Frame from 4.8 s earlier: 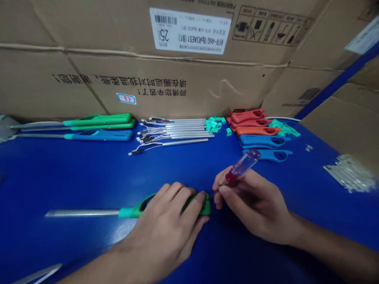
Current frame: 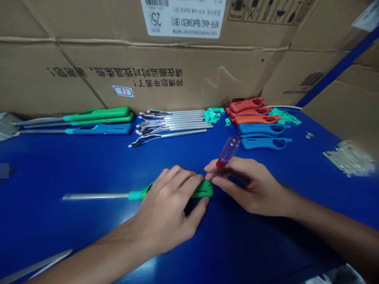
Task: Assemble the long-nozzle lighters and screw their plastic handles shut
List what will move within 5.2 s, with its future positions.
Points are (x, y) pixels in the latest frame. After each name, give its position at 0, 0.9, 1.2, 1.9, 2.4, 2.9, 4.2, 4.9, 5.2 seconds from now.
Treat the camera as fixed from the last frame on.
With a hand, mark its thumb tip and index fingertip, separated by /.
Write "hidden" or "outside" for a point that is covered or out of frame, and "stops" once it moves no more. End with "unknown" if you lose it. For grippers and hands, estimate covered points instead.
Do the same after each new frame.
purple and red screwdriver: (223, 162) (223, 168) (226, 166) (226, 169) stops
right hand: (215, 179)/(208, 177) (214, 182)/(215, 182) (215, 181)/(212, 181) (215, 183)/(211, 185) (216, 184)/(213, 187) (216, 184)/(211, 184) (216, 182)/(210, 183) (211, 188)/(215, 185) (216, 183)/(207, 185)

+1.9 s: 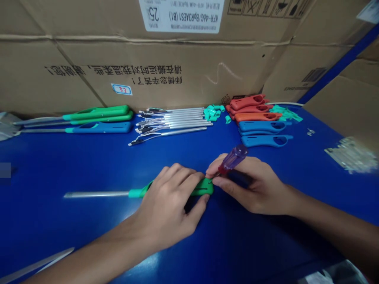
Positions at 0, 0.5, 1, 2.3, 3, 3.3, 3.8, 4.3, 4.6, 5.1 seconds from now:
purple and red screwdriver: (226, 166) (227, 168) (226, 167) (226, 165) (228, 167) (228, 167) (230, 173) (228, 170) (218, 162) (225, 166)
right hand: (215, 181)/(211, 182) (216, 182)/(213, 185) (216, 182)/(210, 182) (216, 179)/(209, 181) (211, 185)/(215, 183) (216, 180)/(207, 182) (208, 185)/(220, 186) (205, 185)/(216, 185) (212, 178)/(207, 179) (209, 181)/(215, 180)

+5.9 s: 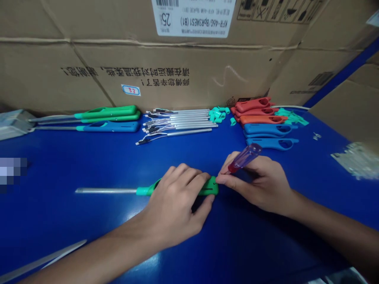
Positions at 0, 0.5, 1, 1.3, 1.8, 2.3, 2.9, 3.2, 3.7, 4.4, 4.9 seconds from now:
green long-nozzle lighter: (150, 190) (150, 190) (149, 190) (149, 190) (150, 191) (150, 190) (150, 190) (150, 190) (153, 186) (134, 187) (68, 105)
purple and red screwdriver: (236, 165) (238, 169) (236, 170) (240, 172) (237, 170) (237, 166) (240, 177) (242, 171) (253, 150) (243, 148) (238, 148)
left hand: (209, 192)/(211, 185) (209, 193)/(211, 185) (210, 193)/(212, 184) (210, 192)/(212, 185) (210, 193)/(211, 186) (209, 194)/(211, 186) (209, 193)/(212, 183) (210, 193)/(212, 184) (211, 191)/(214, 181) (169, 185)/(172, 181) (107, 111)/(106, 101)
right hand: (215, 178)/(223, 180) (218, 180)/(226, 183) (221, 180)/(222, 186) (217, 180)/(227, 187) (214, 183)/(223, 184) (220, 179)/(221, 181) (213, 184)/(226, 188) (214, 182)/(225, 185) (226, 168)/(234, 156) (229, 158)/(243, 166) (227, 156)/(236, 164)

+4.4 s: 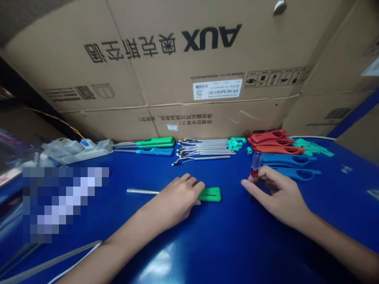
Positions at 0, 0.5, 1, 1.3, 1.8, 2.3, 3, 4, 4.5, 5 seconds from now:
green long-nozzle lighter: (176, 193) (140, 138) (143, 139) stops
purple and red screwdriver: (254, 174) (251, 174) (244, 173) (242, 173) (242, 176) (238, 178) (300, 144) (259, 176) (258, 169) (254, 181)
blue plastic handle half: (290, 173) (290, 173) (290, 173) (290, 173) (290, 173) (290, 173) (290, 173) (216, 185) (201, 191) (199, 187)
blue plastic handle half: (290, 176) (290, 176) (290, 176) (290, 176) (290, 176) (290, 176) (290, 176) (216, 188) (201, 194) (199, 190)
left hand: (196, 199)/(199, 196) (157, 141)/(157, 134) unknown
right hand: (244, 181)/(255, 188) (241, 179)/(250, 186) (236, 178)/(245, 184) (235, 178)/(245, 185) (236, 183)/(242, 188) (236, 185)/(241, 191) (288, 148)/(290, 156) (251, 179)/(250, 193) (250, 166)/(250, 172) (256, 166)/(255, 186)

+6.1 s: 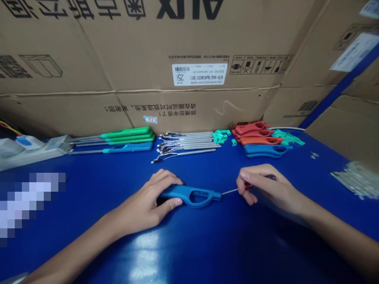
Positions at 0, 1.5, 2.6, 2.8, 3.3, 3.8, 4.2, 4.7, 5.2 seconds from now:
purple and red screwdriver: (245, 187) (236, 166) (239, 165) stops
blue plastic handle half: (187, 194) (166, 175) (180, 186) (182, 190) (192, 191) (196, 204) (194, 204) (191, 206) (190, 208)
blue plastic handle half: (187, 198) (191, 202) (191, 202) (191, 202) (180, 191) (170, 181) (171, 179) (182, 179) (188, 188)
left hand: (180, 199)/(184, 189) (168, 169)/(166, 177) (186, 193)/(183, 192) (187, 197)/(181, 172) (176, 204)/(178, 196) (167, 187)/(171, 185) (173, 204)/(176, 188) (178, 211)/(185, 187) (180, 209)/(188, 199)
right hand: (237, 173)/(242, 197) (228, 171)/(227, 170) (214, 193)/(212, 183) (213, 189)/(218, 186) (220, 186)/(224, 183) (218, 195)/(222, 191) (218, 193)/(217, 189) (222, 191)/(217, 192) (218, 201)/(207, 187)

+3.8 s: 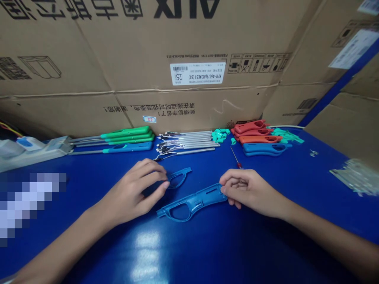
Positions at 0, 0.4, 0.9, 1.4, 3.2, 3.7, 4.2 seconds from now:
blue plastic handle half: (169, 180) (170, 178) (181, 178) (187, 186) (191, 172) stops
left hand: (166, 186)/(171, 185) (173, 203)/(175, 188) (177, 210)/(184, 186) (179, 208)/(187, 198) (178, 206)/(179, 176) (177, 199)/(179, 178) (178, 203)/(175, 197)
right hand: (217, 193)/(221, 190) (216, 191)/(216, 188) (221, 189)/(216, 191) (217, 199)/(206, 186) unknown

